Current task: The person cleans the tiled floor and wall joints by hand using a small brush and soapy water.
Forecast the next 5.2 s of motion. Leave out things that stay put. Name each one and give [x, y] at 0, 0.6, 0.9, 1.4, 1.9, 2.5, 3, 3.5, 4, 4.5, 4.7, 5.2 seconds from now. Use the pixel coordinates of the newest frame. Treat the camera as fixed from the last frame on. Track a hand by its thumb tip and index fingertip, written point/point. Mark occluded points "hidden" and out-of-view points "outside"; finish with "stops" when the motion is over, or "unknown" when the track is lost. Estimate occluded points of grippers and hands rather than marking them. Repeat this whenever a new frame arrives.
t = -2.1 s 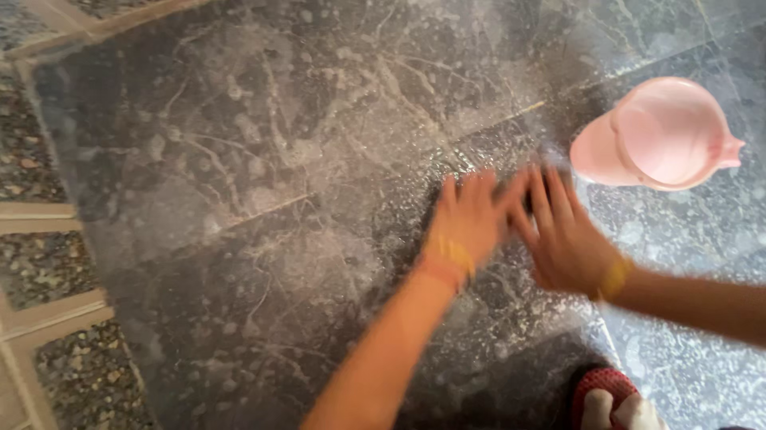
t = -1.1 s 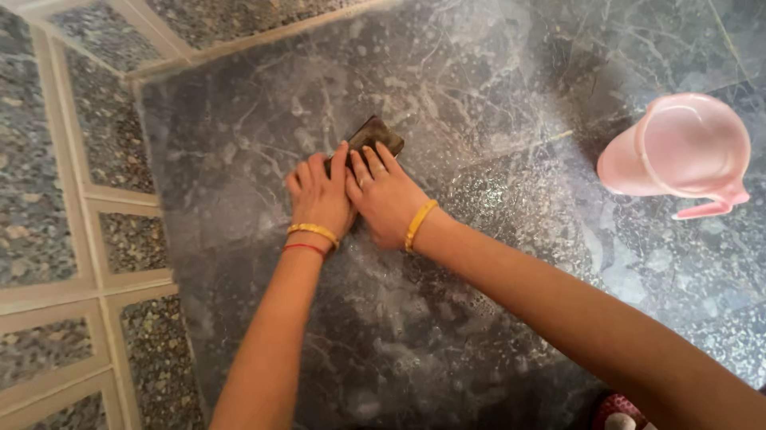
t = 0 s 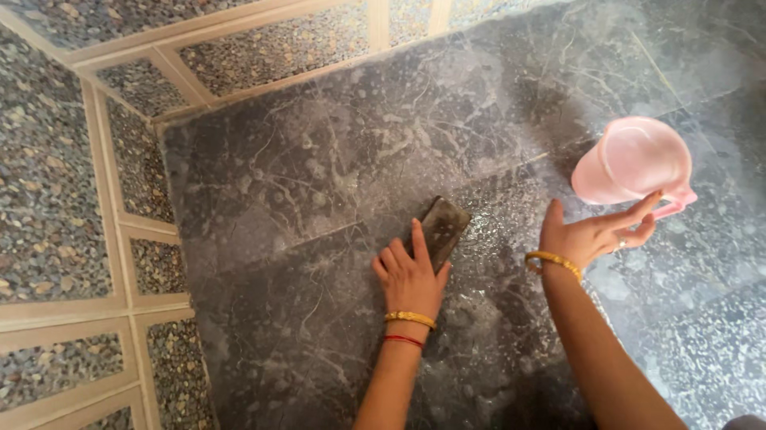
dark scrub brush: [433, 236] [504, 217] [457, 217] [383, 176] [349, 167] [312, 163] [289, 126] [257, 242] [216, 127] [196, 185] [184, 148] [232, 214]
pink plastic mug: [632, 164] [633, 161] [548, 156] [450, 141] [469, 128] [557, 143] [561, 154] stops
left hand: [447, 264]/[411, 222] [513, 248]/[478, 198] [463, 241]/[438, 191] [401, 197]/[377, 158] [374, 189]/[356, 150] [337, 177]/[305, 156] [310, 146]/[293, 107] [274, 279]/[279, 248] [241, 152]/[236, 126] [241, 201]/[209, 187] [222, 157]/[189, 144] [258, 237]/[224, 203]
right hand: [562, 208]/[661, 197] [593, 173]/[620, 187] [522, 191]/[543, 191] [447, 181]/[457, 174] [467, 169]/[481, 163] [491, 192]/[548, 160] [353, 176]/[325, 131] [289, 258]/[264, 225] [246, 144]/[220, 112] [207, 190]/[180, 172] [201, 152]/[171, 137] [242, 238]/[228, 210]

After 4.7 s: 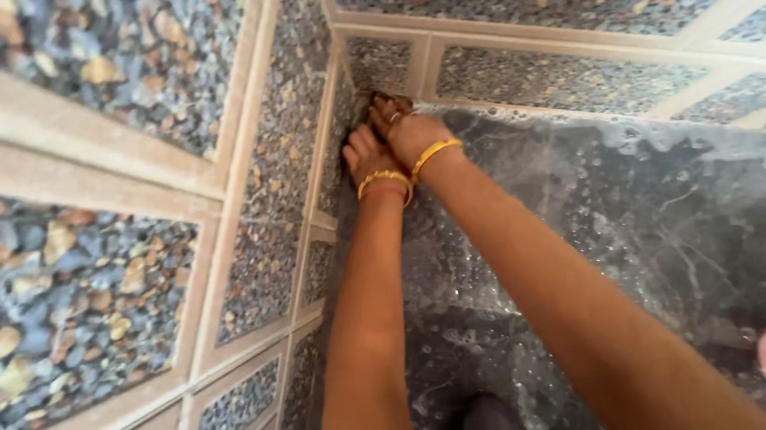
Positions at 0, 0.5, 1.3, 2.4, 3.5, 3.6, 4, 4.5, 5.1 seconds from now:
dark scrub brush: [373, 123] [407, 216] [487, 305] [561, 293] [571, 245] [554, 276] [475, 330] [471, 318] [424, 192]
left hand: [400, 144]/[374, 119] [420, 249]/[406, 203] [479, 339]/[480, 331] [572, 332]/[585, 311] [555, 276]/[562, 230] [537, 306]/[549, 266] [454, 360]/[467, 321] [457, 349]/[468, 313] [425, 232]/[436, 197]
right hand: [393, 136]/[371, 109] [407, 244]/[404, 210] [507, 337]/[497, 285] [588, 320]/[577, 273] [564, 253]/[575, 216] [556, 291]/[567, 253] [469, 352]/[481, 312] [486, 346]/[495, 304] [438, 209]/[434, 174]

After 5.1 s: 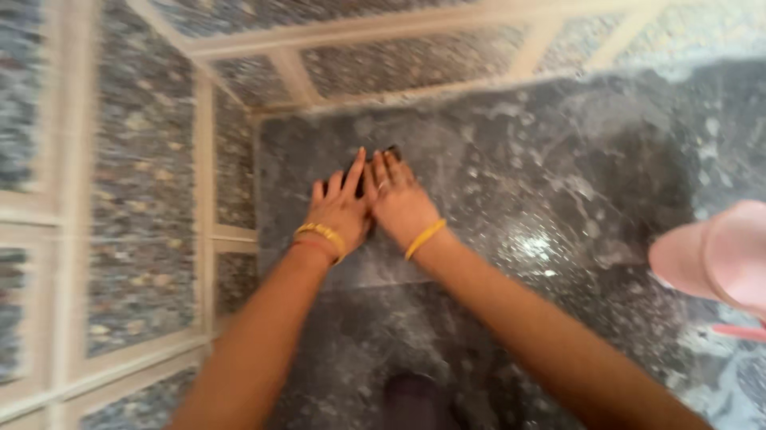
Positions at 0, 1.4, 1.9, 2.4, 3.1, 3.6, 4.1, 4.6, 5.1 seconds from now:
dark scrub brush: [363, 179] [510, 123] [405, 104] [314, 188] [439, 181] [436, 93] [528, 222] [520, 96] [532, 186]
left hand: [368, 218]/[377, 182] [504, 151]/[502, 131] [400, 144]/[391, 131] [332, 216]/[324, 198] [434, 215]/[427, 180] [429, 141]/[427, 106] [510, 250]/[513, 246] [522, 138]/[526, 109] [518, 215]/[520, 185]
right hand: [378, 194]/[369, 160] [524, 156]/[523, 129] [414, 132]/[416, 108] [329, 210]/[324, 178] [443, 220]/[446, 193] [436, 136]/[436, 123] [554, 260]/[536, 225] [530, 122]/[538, 91] [520, 214]/[535, 188]

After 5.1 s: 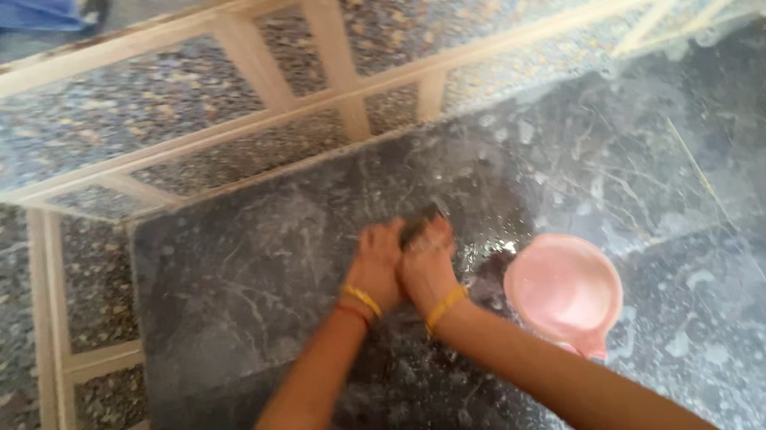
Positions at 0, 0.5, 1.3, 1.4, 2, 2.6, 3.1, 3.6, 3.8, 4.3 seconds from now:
dark scrub brush: [413, 231] [411, 148] [472, 128] [482, 137] [470, 200] [452, 189] [402, 159] [459, 148] [454, 230] [406, 169]
left hand: [404, 264]/[400, 234] [424, 185]/[418, 153] [463, 153]/[470, 125] [473, 161]/[480, 128] [452, 223]/[466, 194] [439, 207]/[445, 179] [403, 185]/[399, 164] [448, 177]/[458, 147] [455, 262]/[461, 236] [398, 196]/[407, 166]
right hand: [412, 258]/[419, 230] [423, 170]/[424, 139] [473, 164]/[480, 122] [483, 182]/[487, 131] [472, 240]/[481, 193] [436, 228]/[454, 188] [418, 198]/[410, 167] [445, 188]/[455, 150] [436, 288]/[428, 251] [401, 209]/[405, 171]

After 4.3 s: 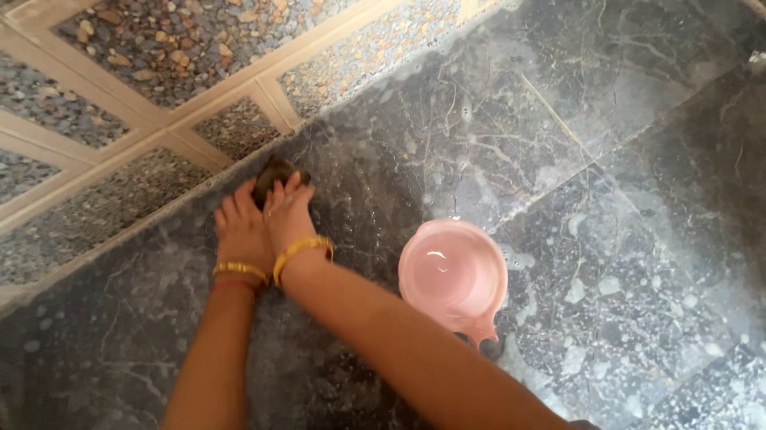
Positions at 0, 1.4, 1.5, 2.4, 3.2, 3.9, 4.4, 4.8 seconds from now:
dark scrub brush: [270, 189] [376, 273] [385, 308] [392, 253] [390, 177] [364, 150] [350, 100] [395, 212]
pink plastic mug: [452, 276] [452, 276] [452, 276] [490, 226] [554, 145] stops
left hand: [272, 219]/[271, 186] [372, 310]/[374, 271] [389, 352]/[385, 307] [414, 273]/[410, 235] [408, 204]/[405, 171] [380, 184]/[379, 154] [368, 133]/[363, 107] [403, 243]/[392, 229]
right hand: [278, 232]/[270, 191] [379, 331]/[374, 284] [388, 360]/[381, 318] [476, 282]/[445, 280] [448, 230]/[415, 175] [395, 184]/[377, 137] [384, 138]/[362, 87] [434, 261]/[411, 197]

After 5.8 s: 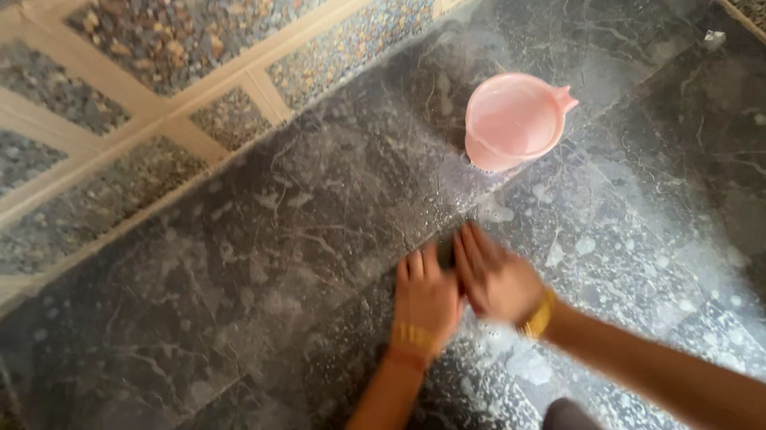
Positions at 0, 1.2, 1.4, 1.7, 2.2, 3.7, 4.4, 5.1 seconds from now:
dark scrub brush: [446, 253] [264, 277] [220, 195] [218, 212] [234, 323] [458, 261] [446, 288] [364, 365]
left hand: [457, 288]/[445, 284] [292, 303]/[263, 270] [256, 223]/[226, 192] [257, 233]/[224, 211] [264, 343]/[236, 314] [427, 292]/[434, 247] [442, 340]/[428, 301] [392, 396]/[370, 373]
right hand: [467, 271]/[463, 236] [285, 286]/[272, 254] [241, 200]/[225, 168] [244, 221]/[221, 186] [256, 332]/[236, 301] [464, 287]/[449, 236] [476, 334]/[436, 284] [410, 400]/[360, 371]

